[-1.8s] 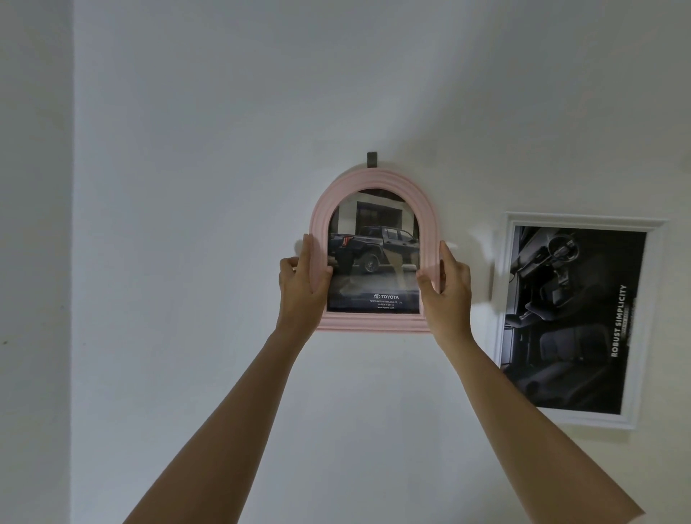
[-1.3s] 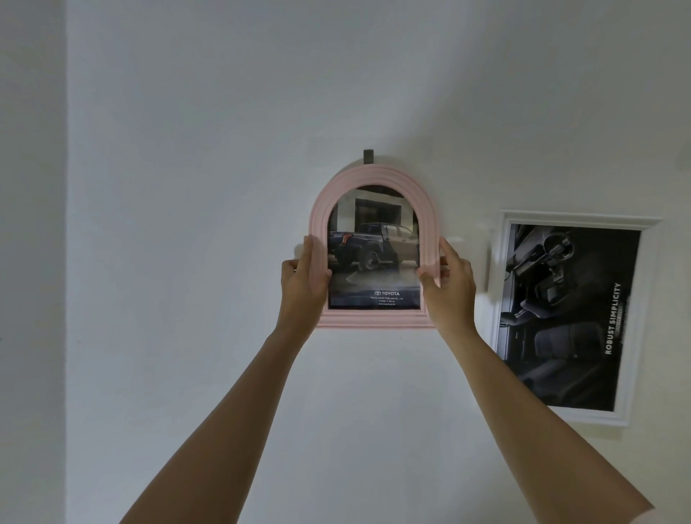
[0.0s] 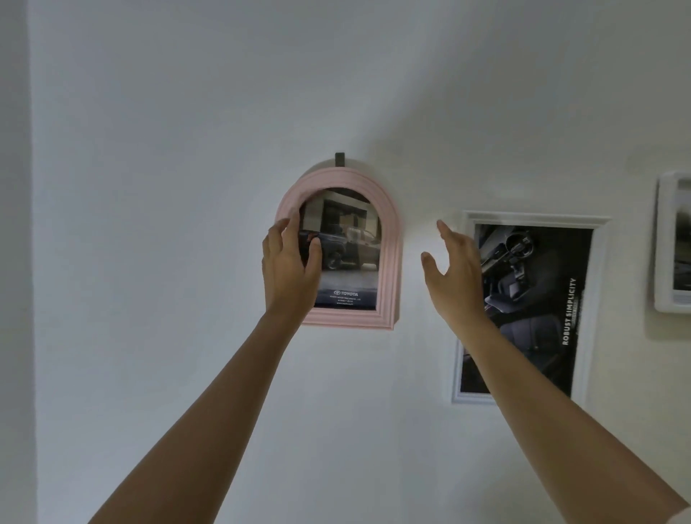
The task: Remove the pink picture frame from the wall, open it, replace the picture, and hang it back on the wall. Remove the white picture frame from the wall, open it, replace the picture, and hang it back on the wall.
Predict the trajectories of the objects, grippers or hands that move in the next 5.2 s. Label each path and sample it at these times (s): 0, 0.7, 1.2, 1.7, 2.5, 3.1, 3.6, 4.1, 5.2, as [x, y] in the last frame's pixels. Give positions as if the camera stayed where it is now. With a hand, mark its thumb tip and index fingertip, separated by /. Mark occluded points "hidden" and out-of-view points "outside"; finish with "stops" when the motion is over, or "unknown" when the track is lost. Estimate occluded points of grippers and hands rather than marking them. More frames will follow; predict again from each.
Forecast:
small white picture frame with rounded corners: [674, 243] [674, 243] [663, 244] [658, 346] outside outside outside outside outside
picture of white trucks with spec table on the back: [683, 238] [683, 238] [682, 245] [690, 351] hidden hidden hidden hidden hidden
left hand: [315, 237]/[298, 210] outside/[672, 203] [668, 256]/[656, 220] [650, 366]/[622, 332] outside outside outside outside unknown
right hand: [427, 251]/[441, 218] outside outside outside outside outside outside outside outside

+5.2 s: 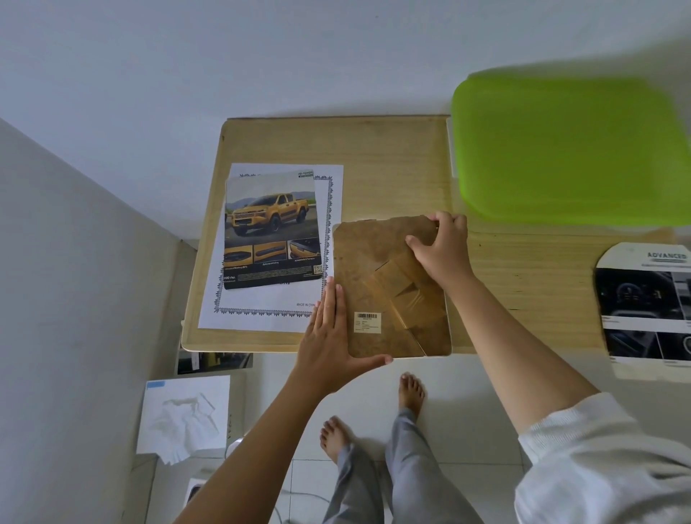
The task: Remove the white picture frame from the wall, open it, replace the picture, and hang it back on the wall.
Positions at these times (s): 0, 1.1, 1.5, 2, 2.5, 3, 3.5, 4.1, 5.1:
small white picture frame with rounded corners: [389, 290] [383, 303] [379, 305] [382, 308] [375, 308] [377, 306] stops
brown backing board: [391, 287] [386, 297] [384, 296] [389, 300] [444, 310] [447, 317] [498, 317] [499, 310] [499, 310]
left hand: [394, 358]/[335, 281] [385, 373]/[327, 290] [381, 377]/[325, 294] [380, 383]/[327, 297] [374, 382]/[323, 299] [374, 380]/[325, 298] [373, 380]/[324, 298] [382, 376]/[325, 297] [378, 375]/[324, 298]
right hand: [407, 236]/[428, 216] [419, 282]/[435, 240] [419, 297]/[432, 256] [424, 304]/[439, 264] [489, 315]/[502, 289] [396, 316]/[422, 275] [449, 316]/[473, 279] [390, 274]/[406, 235] [369, 299]/[406, 235]

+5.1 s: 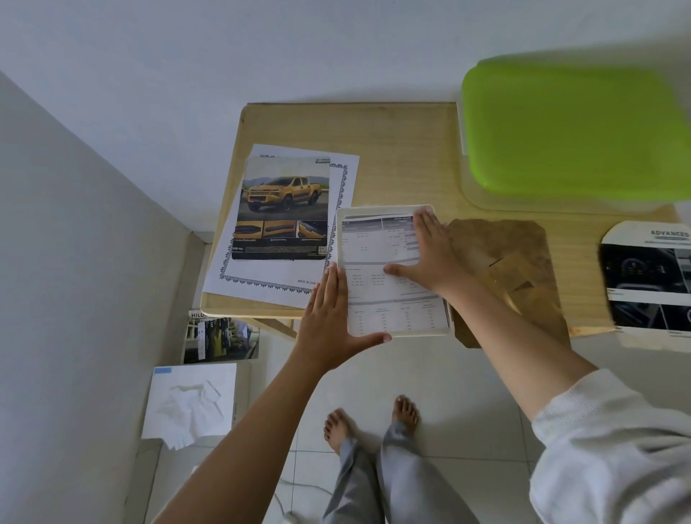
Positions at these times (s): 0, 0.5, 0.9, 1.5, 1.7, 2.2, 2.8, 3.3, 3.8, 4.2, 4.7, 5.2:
picture of white trucks with spec table on the back: [393, 273] [389, 272] [390, 272] [391, 271] [392, 270] [391, 271] [394, 269] [527, 254] outside [679, 287] [651, 289] [669, 289]
left hand: [391, 335]/[339, 264] [391, 334]/[338, 264] [390, 334]/[339, 266] [388, 337]/[340, 267] [388, 336]/[340, 266] [389, 335]/[337, 266] [375, 304]/[336, 256] [497, 277]/[466, 218] [680, 314]/[649, 257] [671, 310]/[661, 260] [642, 290]/[622, 251] [411, 231]/[398, 209]
right hand: [382, 267]/[418, 208] [380, 267]/[414, 213] [383, 266]/[407, 207] [408, 218]/[410, 213] [415, 212]/[415, 203] [412, 246]/[432, 207] [415, 264]/[438, 223] [557, 263]/[590, 219] outside outside outside [473, 229]/[487, 205]

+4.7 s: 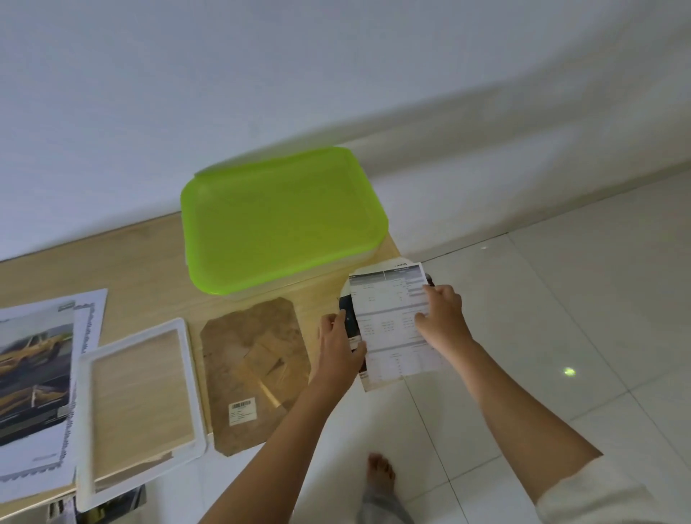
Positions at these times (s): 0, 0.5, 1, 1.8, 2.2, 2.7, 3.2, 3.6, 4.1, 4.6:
picture of a yellow pickup truck: [32, 373] [32, 373] [32, 373] [31, 373] [29, 373] outside outside [43, 385] [133, 400] [155, 398]
left hand: [363, 338]/[345, 307] [134, 368]/[131, 343] outside [3, 428]/outside outside outside outside outside [61, 421]/[55, 386] [103, 425]/[83, 398]
right hand: [423, 313]/[423, 288] [182, 349]/[203, 316] [28, 354]/[42, 306] [19, 354]/[40, 306] [39, 360]/[56, 319] outside/[9, 319] [4, 375]/[12, 342] [65, 391]/[81, 354] [168, 382]/[167, 348] [191, 380]/[190, 345]

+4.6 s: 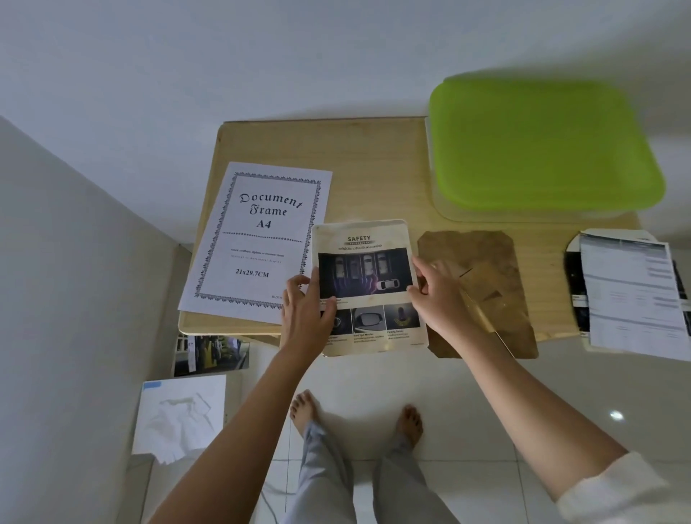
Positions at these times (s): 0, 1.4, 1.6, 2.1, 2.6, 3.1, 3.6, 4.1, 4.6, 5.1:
brown backing board: [477, 293] [477, 293] [477, 293] [486, 303] [494, 312] [436, 295] [370, 286] [364, 284] [362, 285] [359, 281]
picture of a yellow pickup truck: [368, 287] [354, 282] [354, 282] [354, 282] [354, 282] [354, 282] hidden hidden hidden hidden
left hand: [332, 294]/[315, 265] [414, 284]/[405, 254] [468, 299]/[447, 265] [480, 310]/[450, 274] [471, 293]/[442, 260] [400, 271]/[385, 239] [331, 273]/[314, 249] [336, 277]/[314, 249] [355, 291]/[308, 252] [351, 287]/[308, 250]
right hand: [412, 283]/[414, 251] [467, 277]/[477, 247] [488, 297]/[495, 266] [504, 311]/[522, 278] [518, 306]/[552, 276] [474, 284]/[491, 256] [403, 268]/[418, 245] [395, 265]/[410, 239] [389, 269]/[409, 241] [388, 269]/[406, 241]

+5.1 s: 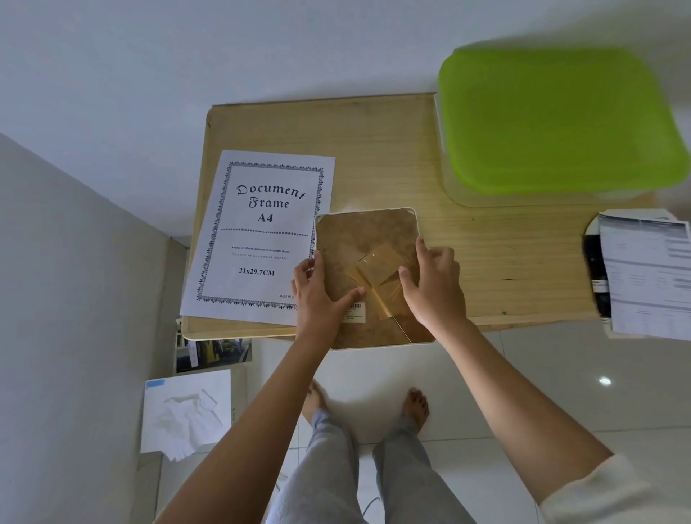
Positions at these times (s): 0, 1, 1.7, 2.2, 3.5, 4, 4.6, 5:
small white picture frame with rounded corners: [371, 278] [372, 277] [369, 276] [374, 278] [372, 262] [372, 252] [364, 134] [317, 103]
brown backing board: [371, 279] [372, 278] [370, 276] [374, 278] [372, 263] [372, 252] [377, 170] hidden
left hand: [364, 286]/[315, 247] [359, 294]/[319, 256] [349, 303]/[319, 265] [356, 326]/[320, 266] [349, 310]/[317, 270] [349, 302]/[317, 266] [365, 76]/[281, 18] [310, 73]/[232, 19]
right hand: [403, 265]/[420, 234] [386, 281]/[394, 246] [383, 288]/[386, 261] [368, 318]/[392, 260] [408, 286]/[423, 255] [416, 267]/[423, 240] [408, 188]/[402, 128] [366, 182]/[346, 119]

